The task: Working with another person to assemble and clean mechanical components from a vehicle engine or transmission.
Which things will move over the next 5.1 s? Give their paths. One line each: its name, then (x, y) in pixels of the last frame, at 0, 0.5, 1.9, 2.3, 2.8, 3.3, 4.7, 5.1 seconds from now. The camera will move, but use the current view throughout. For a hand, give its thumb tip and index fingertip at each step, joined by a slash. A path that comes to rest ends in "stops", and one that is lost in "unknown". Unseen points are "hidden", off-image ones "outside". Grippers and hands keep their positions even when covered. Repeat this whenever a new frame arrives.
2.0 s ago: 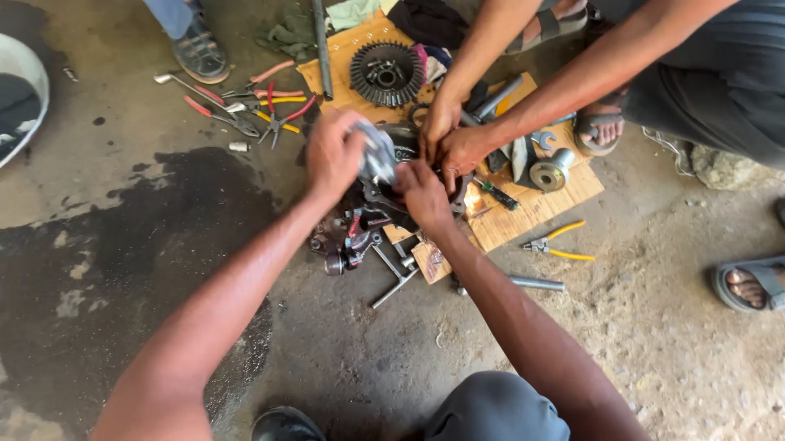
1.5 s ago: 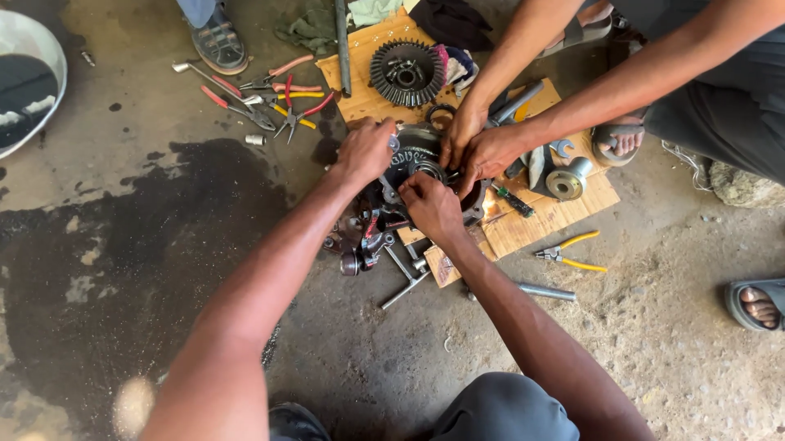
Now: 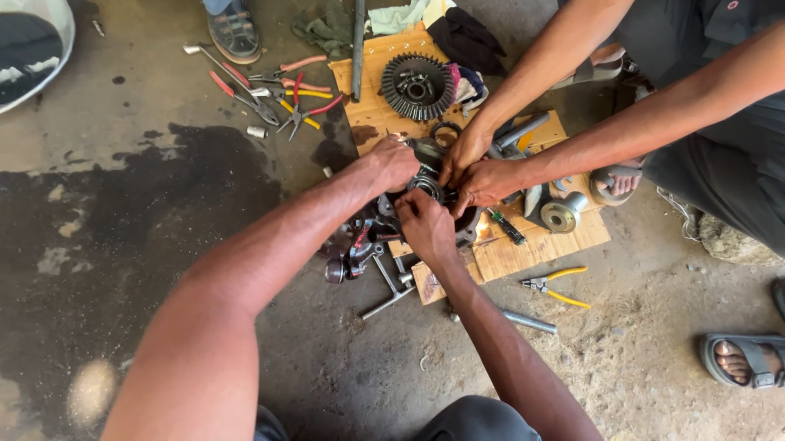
yellow-handled combination pliers: (551, 285) (551, 285) (551, 285) (551, 285) (576, 280) (566, 228) (448, 140) (448, 140)
left hand: (395, 175)/(391, 177) (407, 197)/(415, 194) (405, 143)/(391, 135) (403, 158)/(391, 131) (399, 157)/(388, 130) (400, 155)/(387, 134) (405, 151)/(387, 152) (405, 142)/(389, 150)
right hand: (402, 201)/(402, 202) (421, 195)/(420, 187) (420, 209)/(413, 203) (556, 237)/(550, 236) (561, 291)/(563, 281) (559, 247)/(559, 244) (390, 198)/(400, 201) (395, 196)/(404, 197)

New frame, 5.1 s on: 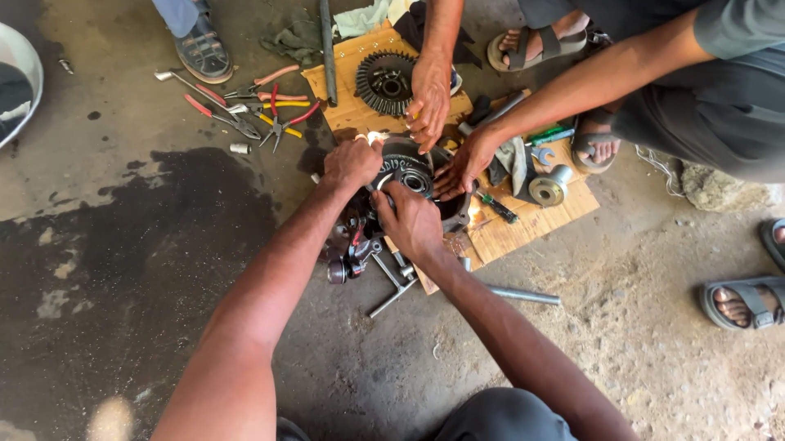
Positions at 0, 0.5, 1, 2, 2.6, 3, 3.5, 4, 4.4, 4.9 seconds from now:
grey cleaning rag: hidden (418, 185) (378, 190) (423, 209) (500, 179) (477, 185) (420, 211) (427, 207) (421, 202) (414, 198)
right hand: (378, 195)/(387, 194) (389, 160)/(391, 161) (371, 149)/(380, 138) (399, 213)/(396, 203) (460, 172)/(464, 183) (451, 166)/(442, 179) (389, 210)/(390, 199) (395, 205)/(395, 197) (393, 191)/(396, 190) (386, 185)/(387, 181)

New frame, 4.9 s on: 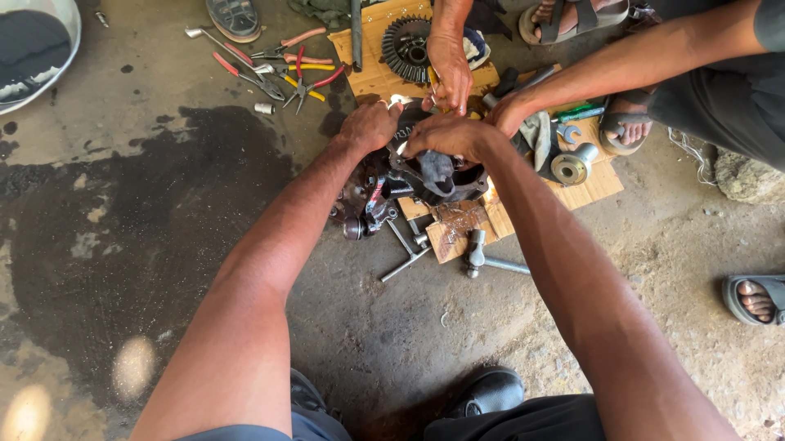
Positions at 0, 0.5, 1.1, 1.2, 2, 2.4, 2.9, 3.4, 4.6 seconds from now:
grey cleaning rag: (435, 172) (427, 159) (482, 179) (473, 175) (421, 221) (414, 219) (417, 172) (414, 173) (413, 177)
left hand: (399, 104)/(385, 116) (400, 103)/(386, 118) (400, 106)/(385, 117) (399, 105)/(385, 116) (397, 103)/(383, 117) (396, 100)/(382, 118) (390, 92)/(378, 104) (387, 93)/(376, 104) (391, 91)/(383, 97)
right hand: (409, 155)/(410, 152) (411, 137)/(410, 134) (457, 172)/(453, 169) (445, 170)/(446, 170) (389, 223)/(375, 222) (392, 217)/(377, 219) (394, 150)/(394, 149) (395, 147)/(401, 151) (382, 152)/(401, 134)

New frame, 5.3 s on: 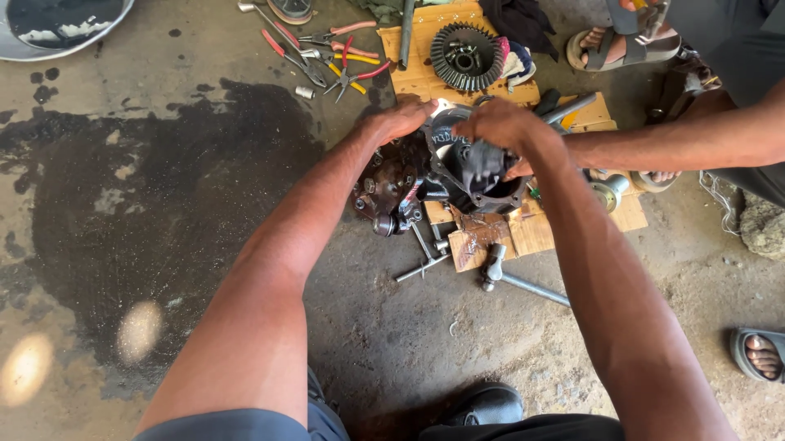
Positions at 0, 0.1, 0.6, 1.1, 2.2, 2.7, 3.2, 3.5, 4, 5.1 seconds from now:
grey cleaning rag: (481, 164) (474, 180) (462, 187) (466, 191) (462, 194) (463, 197) (466, 196) (467, 198) (470, 202) (472, 188)
dark metal differential housing: (476, 157) (474, 155) (468, 158) (469, 159) (456, 163) (457, 166) (459, 168) (462, 170) (467, 173) (471, 163)
left hand: (434, 100)/(416, 104) (432, 101)/(417, 106) (430, 128)/(414, 117) (430, 104)/(433, 99) (436, 105)/(434, 105) (423, 97)/(417, 98) (426, 113)/(418, 118) (418, 122)/(412, 125) (425, 120)/(408, 124) (432, 160)/(419, 160)
right hand: (454, 131)/(462, 143) (438, 153)/(445, 158) (428, 181)/(436, 172) (435, 184)/(441, 178) (429, 184)/(427, 183) (430, 187)/(429, 183) (435, 189)/(434, 184) (436, 192)/(436, 187) (438, 193)/(436, 186) (508, 171)/(470, 171)

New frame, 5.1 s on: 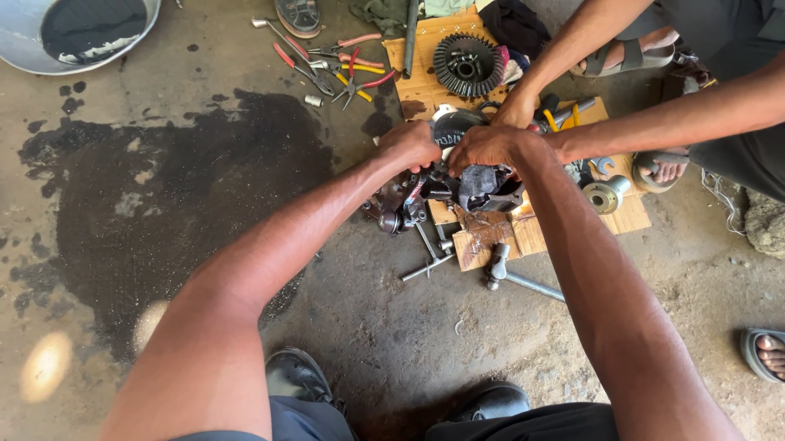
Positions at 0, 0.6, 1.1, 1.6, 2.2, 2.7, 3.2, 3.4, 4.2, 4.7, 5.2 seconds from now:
left hand: (439, 155)/(426, 157) (408, 111)/(388, 116) (429, 157)/(440, 152) (417, 125)/(428, 113) (430, 154)/(438, 151) (430, 142)/(431, 138) (425, 147)/(426, 132) (421, 141)/(425, 132) (428, 145)/(426, 135) (427, 138)/(430, 135) (429, 143)/(436, 131)
right hand: (510, 166)/(475, 169) (457, 181)/(452, 178) stops

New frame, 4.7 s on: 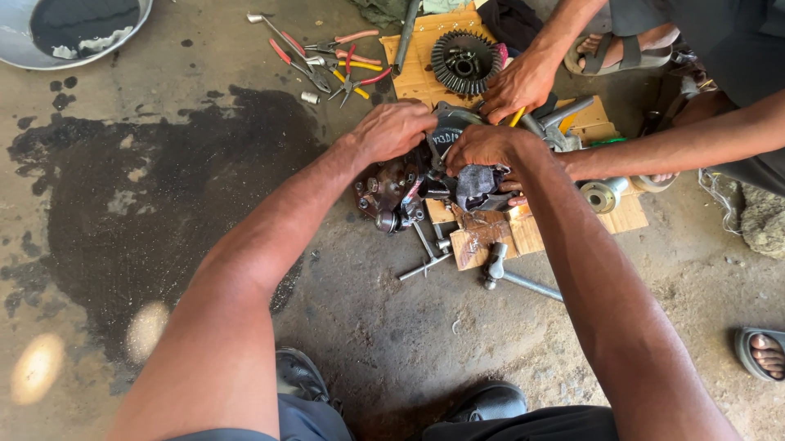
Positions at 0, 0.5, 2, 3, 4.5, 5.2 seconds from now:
left hand: (424, 131)/(428, 127) (427, 136)/(434, 123) (382, 95)/(386, 73) (420, 109)/(407, 114) (423, 117)/(418, 110) (432, 126)/(425, 112)

